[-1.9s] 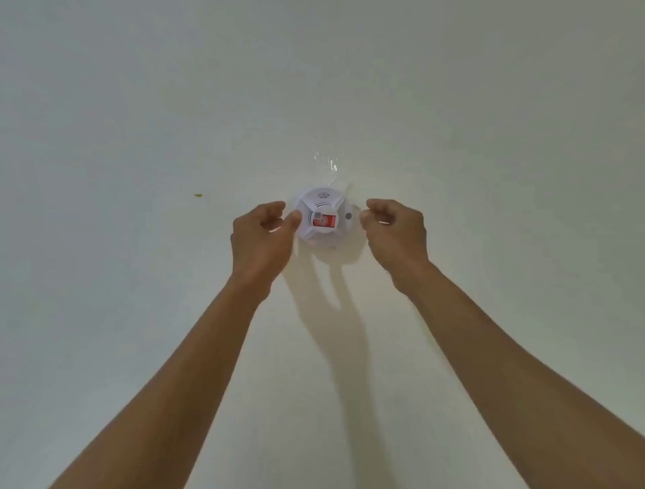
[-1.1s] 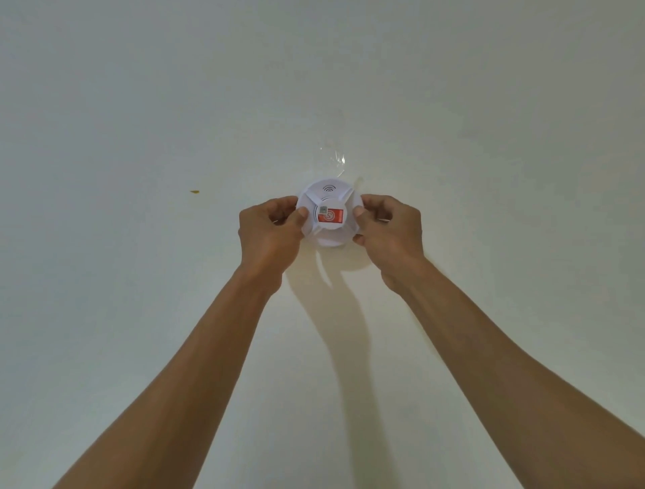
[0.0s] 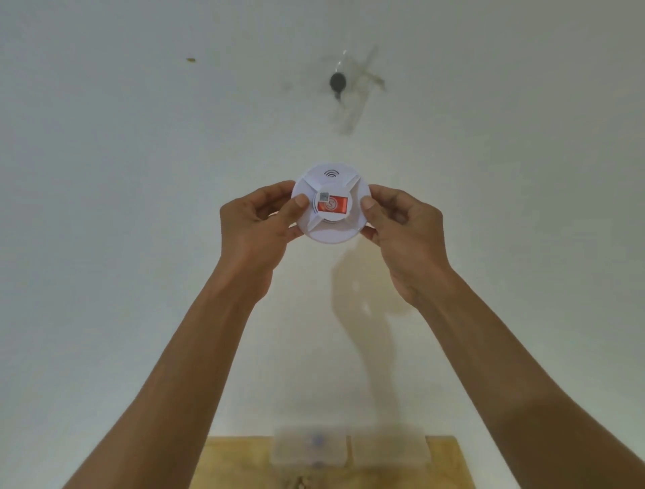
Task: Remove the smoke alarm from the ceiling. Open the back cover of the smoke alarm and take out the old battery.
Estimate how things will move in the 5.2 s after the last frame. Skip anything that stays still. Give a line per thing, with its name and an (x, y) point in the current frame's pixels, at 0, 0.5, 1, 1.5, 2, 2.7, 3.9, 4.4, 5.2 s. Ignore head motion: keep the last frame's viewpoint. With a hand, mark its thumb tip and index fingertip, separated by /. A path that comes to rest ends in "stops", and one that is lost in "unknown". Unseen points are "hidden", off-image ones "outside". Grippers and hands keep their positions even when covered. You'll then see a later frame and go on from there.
round white smoke alarm: (332, 203) (317, 394) (331, 472) outside outside outside outside stops
left hand: (301, 199)/(295, 190) (294, 402)/(289, 387) (308, 480)/(303, 459) outside outside outside outside outside outside
right hand: (367, 201)/(364, 191) (341, 402)/(336, 392) (353, 487)/(348, 469) outside outside outside outside outside outside

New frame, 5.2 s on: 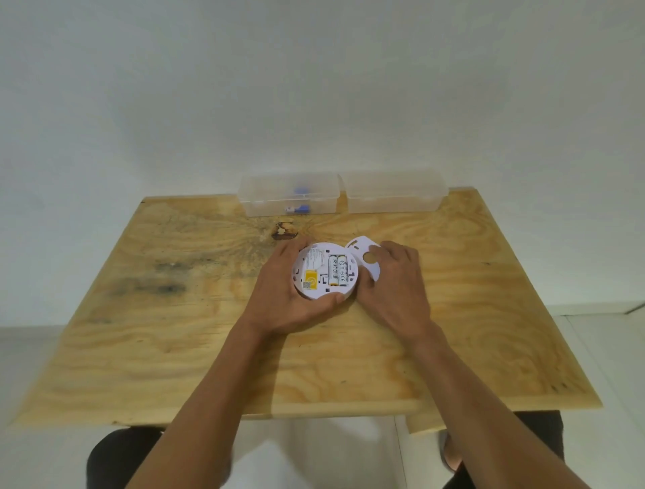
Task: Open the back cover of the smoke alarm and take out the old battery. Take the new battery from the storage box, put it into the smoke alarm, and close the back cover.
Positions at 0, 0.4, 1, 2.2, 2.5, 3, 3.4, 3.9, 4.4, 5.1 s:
white AA battery: (335, 270) (335, 270) (330, 267) (368, 240) hidden hidden hidden hidden hidden hidden
white AA battery: (344, 270) (344, 270) (344, 270) (344, 270) (342, 270) (342, 269) (341, 273) (373, 254) (382, 277) (435, 238)
left hand: (342, 294)/(321, 243) (342, 291)/(324, 242) (343, 292)/(319, 243) (340, 294)/(314, 243) (341, 294)/(315, 245) (342, 295)/(315, 244) (342, 294)/(317, 242) (341, 296)/(313, 243) (340, 297)/(313, 244) (371, 203)/(367, 167)
right hand: (365, 273)/(372, 254) (353, 257)/(352, 240) (344, 280)/(331, 268) (360, 233)/(341, 233) (347, 252)/(339, 254) (346, 248)/(341, 258) (326, 252)/(331, 251) (369, 237)/(351, 229) (376, 239)/(362, 232) (430, 188)/(427, 209)

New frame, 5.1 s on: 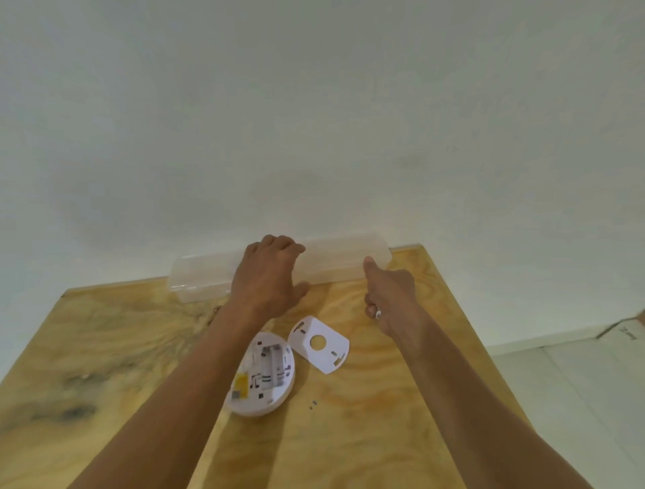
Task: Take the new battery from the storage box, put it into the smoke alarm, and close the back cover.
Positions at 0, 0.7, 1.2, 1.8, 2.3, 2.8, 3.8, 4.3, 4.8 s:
white AA battery: hidden hidden hidden (337, 247) (325, 265) (319, 261) hidden hidden hidden
white AA battery: (378, 315) (381, 306) (340, 303) (347, 251) (330, 267) (327, 265) hidden hidden hidden
clear plastic lidded box: (215, 275) (215, 275) (215, 275) (215, 275) (215, 275) (215, 275) (215, 275) (229, 272) (225, 273)
left hand: (310, 280)/(302, 241) (308, 282)/(301, 256) (308, 284)/(300, 256) (320, 278)/(301, 219) (315, 286)/(301, 216) (310, 285)/(303, 221) (316, 272)/(314, 262) (215, 295)/(209, 255) (192, 300)/(188, 270)
right hand: (369, 258)/(367, 281) (369, 260)/(361, 275) (321, 256)/(315, 273) (337, 238)/(327, 239) (340, 251)/(341, 243) (368, 230)/(364, 203) (373, 260)/(375, 263) (254, 275)/(267, 290) (252, 271)/(261, 278)

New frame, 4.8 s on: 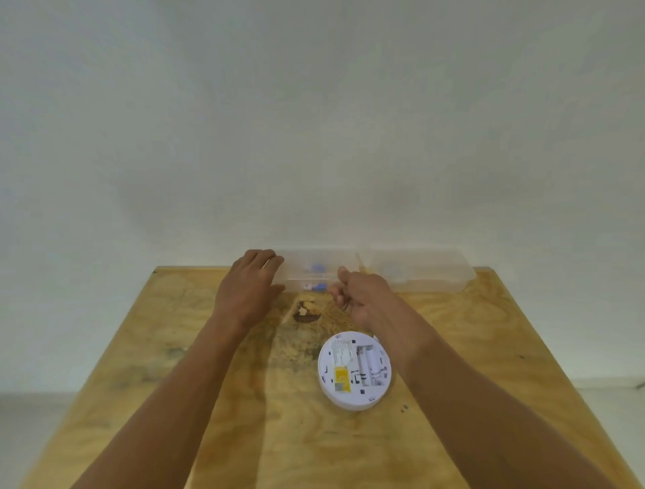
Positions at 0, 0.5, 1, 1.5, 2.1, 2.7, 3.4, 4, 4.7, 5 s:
blue AA battery: hidden hidden hidden hidden hidden hidden hidden (436, 347) (422, 354) (374, 365)
blue AA battery: hidden hidden hidden hidden hidden hidden hidden (443, 340) (437, 377) hidden
left hand: (276, 292)/(275, 263) (275, 293)/(276, 259) (274, 293)/(276, 240) (279, 295)/(268, 227) (278, 295)/(268, 225) (265, 292)/(269, 246) (276, 288)/(272, 275) (287, 287)/(271, 260) (376, 398)/(334, 329) (366, 405)/(342, 336)
right hand: (337, 272)/(340, 280) (299, 279)/(298, 280) (282, 261)/(284, 268) (284, 259)/(302, 285) (282, 251)/(304, 266) (331, 263)/(337, 241) (333, 276)/(342, 270) (431, 324)/(428, 323) (421, 344)/(411, 339) (378, 356)/(378, 349)

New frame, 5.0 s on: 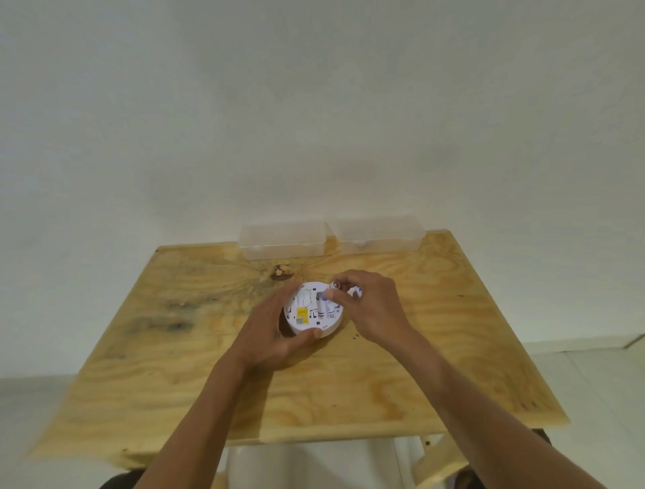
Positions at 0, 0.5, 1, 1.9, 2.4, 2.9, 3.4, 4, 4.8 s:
white plastic back cover: (352, 291) (352, 291) hidden hidden hidden hidden hidden (357, 293) (327, 290)
blue AA battery: (324, 296) (320, 302) (318, 302) (318, 309) stops
blue AA battery: hidden hidden hidden (348, 299) (325, 307) stops
right hand: (327, 290)/(329, 286) (318, 309)/(314, 304) (310, 306)/(316, 308) (347, 286)/(351, 281) (316, 284)/(324, 281) (319, 293)/(327, 297) (320, 300)/(323, 304) (347, 297)/(371, 284) (324, 290)/(330, 277)

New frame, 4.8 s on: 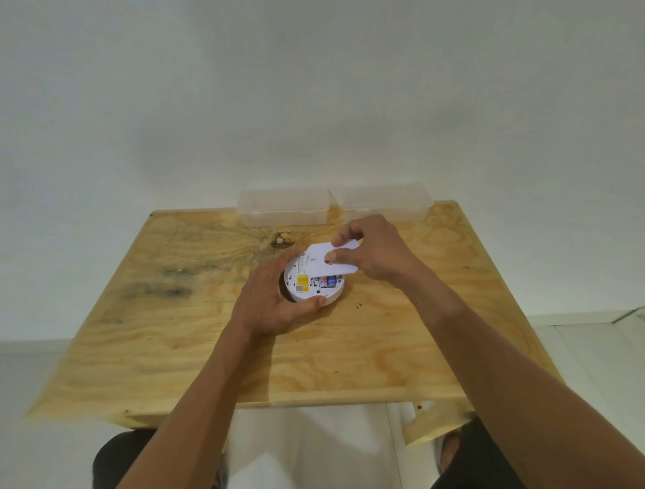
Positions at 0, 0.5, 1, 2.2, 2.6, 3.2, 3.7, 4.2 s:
white plastic back cover: (331, 258) (326, 265) (312, 270) stops
right hand: (328, 258)/(334, 245) (323, 281)/(323, 248) (310, 287)/(307, 270) (319, 282)/(315, 249) (317, 284)/(318, 254) (316, 282)/(300, 271) (313, 283)/(306, 261) (315, 287)/(317, 250)

